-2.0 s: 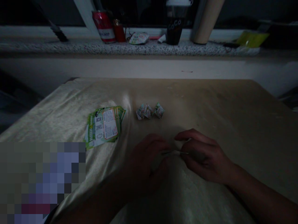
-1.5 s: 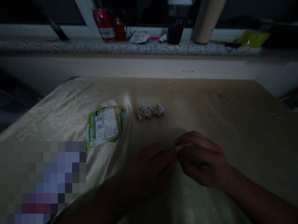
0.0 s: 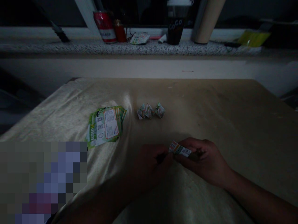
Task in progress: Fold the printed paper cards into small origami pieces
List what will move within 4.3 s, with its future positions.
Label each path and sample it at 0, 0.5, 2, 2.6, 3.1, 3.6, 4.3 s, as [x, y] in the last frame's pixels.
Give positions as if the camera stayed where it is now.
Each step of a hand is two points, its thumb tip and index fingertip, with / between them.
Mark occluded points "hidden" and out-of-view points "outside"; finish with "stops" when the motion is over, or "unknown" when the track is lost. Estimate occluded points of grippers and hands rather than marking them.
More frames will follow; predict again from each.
folded printed paper card: [179, 151] [180, 152] [181, 153] [180, 165] [181, 163] [186, 176] [183, 169]
left hand: [171, 155]/[165, 167] [176, 161]/[165, 171] [176, 163]/[168, 172] [171, 159]/[162, 170] [171, 156]/[164, 170] [178, 168]/[163, 178] [178, 168]/[165, 178]
right hand: [174, 158]/[175, 156] [175, 156]/[177, 157] [179, 159]/[179, 150] [181, 155]/[184, 162] [182, 158]/[184, 164] [176, 175]/[180, 179] [176, 162]/[181, 170]

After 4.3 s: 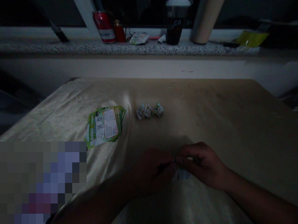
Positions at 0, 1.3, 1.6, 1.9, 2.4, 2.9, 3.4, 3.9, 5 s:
folded printed paper card: [182, 169] [177, 148] [178, 153] [178, 157] [175, 150] [175, 149] [175, 151] [171, 152] [169, 153]
left hand: [177, 168]/[164, 177] [179, 161]/[176, 169] [178, 165]/[184, 174] [175, 164]/[177, 178] [173, 167]/[163, 175] [170, 164]/[171, 150] [175, 167]/[170, 148] [176, 167]/[164, 152] [169, 161]/[164, 157]
right hand: [175, 162]/[181, 170] [177, 161]/[174, 135] [175, 169]/[175, 156] [175, 173]/[177, 166] [180, 149]/[182, 135] [180, 148]/[184, 146] [182, 146]/[182, 149] [181, 157]/[174, 152] [176, 158]/[172, 155]

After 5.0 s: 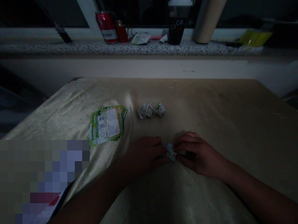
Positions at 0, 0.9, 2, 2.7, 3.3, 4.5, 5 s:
left hand: [170, 160]/[165, 156] [163, 158]/[161, 158] [162, 151]/[158, 155] [162, 145]/[159, 146] [162, 145]/[160, 147] [163, 148]/[168, 144] [163, 149]/[168, 145]
right hand: [178, 157]/[173, 154] [178, 158]/[174, 159] [176, 153]/[173, 154] [174, 147]/[173, 150] [174, 147]/[172, 150] [173, 149]/[172, 149] [175, 148]/[175, 149]

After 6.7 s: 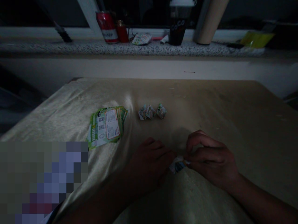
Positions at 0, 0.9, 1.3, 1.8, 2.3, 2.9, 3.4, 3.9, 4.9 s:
folded printed paper card: [178, 164] [175, 154] [176, 152] [181, 154] [183, 157] [183, 156] [182, 157] [181, 157] [176, 156]
left hand: [170, 161]/[177, 159] [164, 154]/[174, 144] [170, 156]/[174, 150] [177, 158]/[178, 160] [178, 161]/[179, 161] [178, 160]/[178, 161] [180, 160]/[176, 163] [178, 158]/[173, 164] [177, 159]/[172, 165]
right hand: [184, 158]/[189, 168] [180, 158]/[180, 151] [181, 156]/[181, 143] [181, 155]/[181, 156] [183, 156]/[183, 157] [183, 156]/[183, 158] [180, 156]/[180, 157] [180, 153]/[181, 156] [176, 154]/[176, 157]

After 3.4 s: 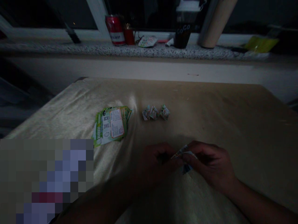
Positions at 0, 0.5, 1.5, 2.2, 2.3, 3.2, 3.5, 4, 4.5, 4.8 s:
left hand: [183, 161]/[178, 163] [181, 158]/[176, 164] [180, 160]/[174, 166] [180, 160]/[175, 167] [181, 160]/[176, 166] [176, 154]/[174, 161] [178, 156]/[174, 161] [177, 156]/[173, 162] [180, 155]/[173, 163] [171, 144]/[169, 162]
right hand: [183, 156]/[184, 158] [184, 153]/[184, 157] [180, 155]/[179, 158] [182, 158]/[183, 158] [182, 160]/[183, 157] [184, 155]/[186, 152] [183, 156]/[186, 152] [183, 158]/[185, 152] [184, 156]/[185, 150] [186, 153]/[186, 149]

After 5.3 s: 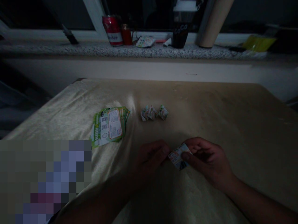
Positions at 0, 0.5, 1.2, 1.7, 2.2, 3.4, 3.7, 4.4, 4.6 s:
folded printed paper card: [180, 156] [181, 162] [174, 157] [175, 159] [177, 162] [180, 162] [174, 147] [178, 145] [178, 145]
left hand: [169, 146]/[167, 162] [178, 160]/[175, 163] [172, 148]/[170, 154] [167, 149]/[171, 147] [167, 152]/[172, 155] [173, 170]/[175, 161] [166, 156]/[168, 149] [171, 150]/[171, 148] [169, 150]/[169, 154]
right hand: [183, 155]/[183, 151] [177, 163]/[176, 160] [179, 160]/[177, 153] [181, 159]/[178, 156] [186, 160]/[178, 153] [186, 152]/[183, 144] [181, 159]/[181, 149] [187, 153]/[187, 152] [186, 152]/[186, 152]

